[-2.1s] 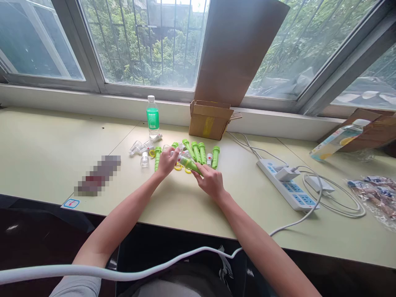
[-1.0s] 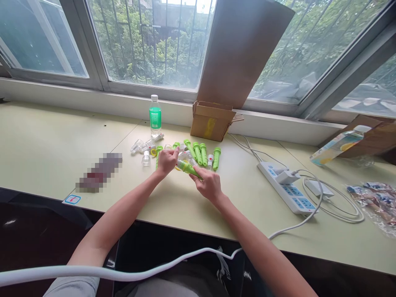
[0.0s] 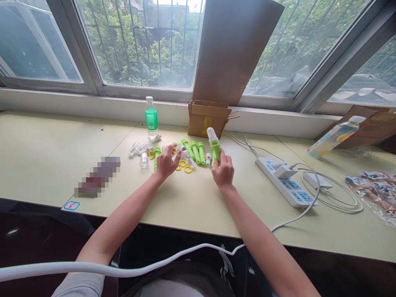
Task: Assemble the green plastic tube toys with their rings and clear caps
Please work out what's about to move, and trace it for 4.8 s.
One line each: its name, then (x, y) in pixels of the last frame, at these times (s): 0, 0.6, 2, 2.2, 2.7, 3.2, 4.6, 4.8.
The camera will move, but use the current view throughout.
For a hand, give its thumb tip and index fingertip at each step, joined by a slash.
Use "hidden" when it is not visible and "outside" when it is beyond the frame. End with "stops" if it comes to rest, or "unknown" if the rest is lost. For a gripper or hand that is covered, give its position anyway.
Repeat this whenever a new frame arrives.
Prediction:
green tube toy with clear cap: (216, 148) (239, 159) (244, 165) stops
green ribbed tube without cap: (213, 159) (213, 159) (222, 157) (222, 156) (221, 157) (219, 152) (194, 161) (193, 163)
yellow plastic ring: (188, 169) (188, 169) (184, 166) (186, 168) (186, 171) (185, 166) (175, 153) (178, 154)
left hand: (181, 152)/(178, 147) (180, 155)/(178, 149) (190, 167)/(187, 162) (191, 172)/(188, 170) (189, 174)/(186, 175) (187, 167)/(189, 166) (179, 154)/(178, 152) (179, 154)/(179, 153)
right hand: (218, 160)/(222, 149) (240, 169)/(242, 161) (216, 158)/(219, 155) (215, 159)/(219, 156) (221, 163)/(225, 155) (217, 157)/(219, 152) (200, 167)/(197, 161) (199, 168)/(195, 162)

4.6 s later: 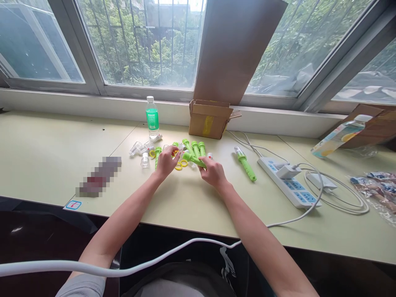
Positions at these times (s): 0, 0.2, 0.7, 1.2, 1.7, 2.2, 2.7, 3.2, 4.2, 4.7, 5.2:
yellow plastic ring: (176, 153) (179, 153) (181, 156) (183, 154) (184, 154) (184, 154) (185, 154) (181, 151) (185, 154) (187, 156) (188, 157)
left hand: (180, 153)/(179, 152) (180, 154)/(180, 153) (184, 155)/(184, 152) (187, 156)/(184, 151) (187, 156)/(184, 152) (187, 156)/(183, 150) (187, 156)/(184, 152) (185, 153)/(181, 148) (188, 156)/(186, 151) (189, 157)/(187, 153) (192, 160)/(190, 155)
right hand: (201, 167)/(198, 160) (200, 168)/(196, 162) (201, 167)/(197, 161) (202, 167)/(198, 160) (202, 166)/(198, 160) (202, 166)/(198, 159) (202, 166)/(198, 160) (202, 166)/(198, 160) (202, 166)/(198, 160) (196, 167)/(197, 157) (199, 169)/(193, 154)

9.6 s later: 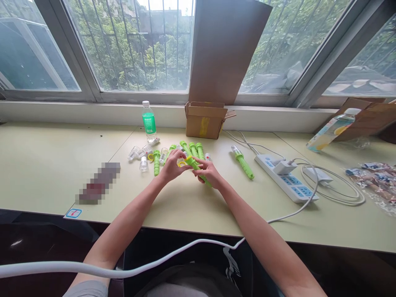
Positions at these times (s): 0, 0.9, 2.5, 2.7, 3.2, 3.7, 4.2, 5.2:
right hand: (194, 172)/(190, 157) (195, 173)/(188, 163) (193, 169)/(193, 165) (193, 166)/(193, 161) (194, 165)/(193, 164) stops

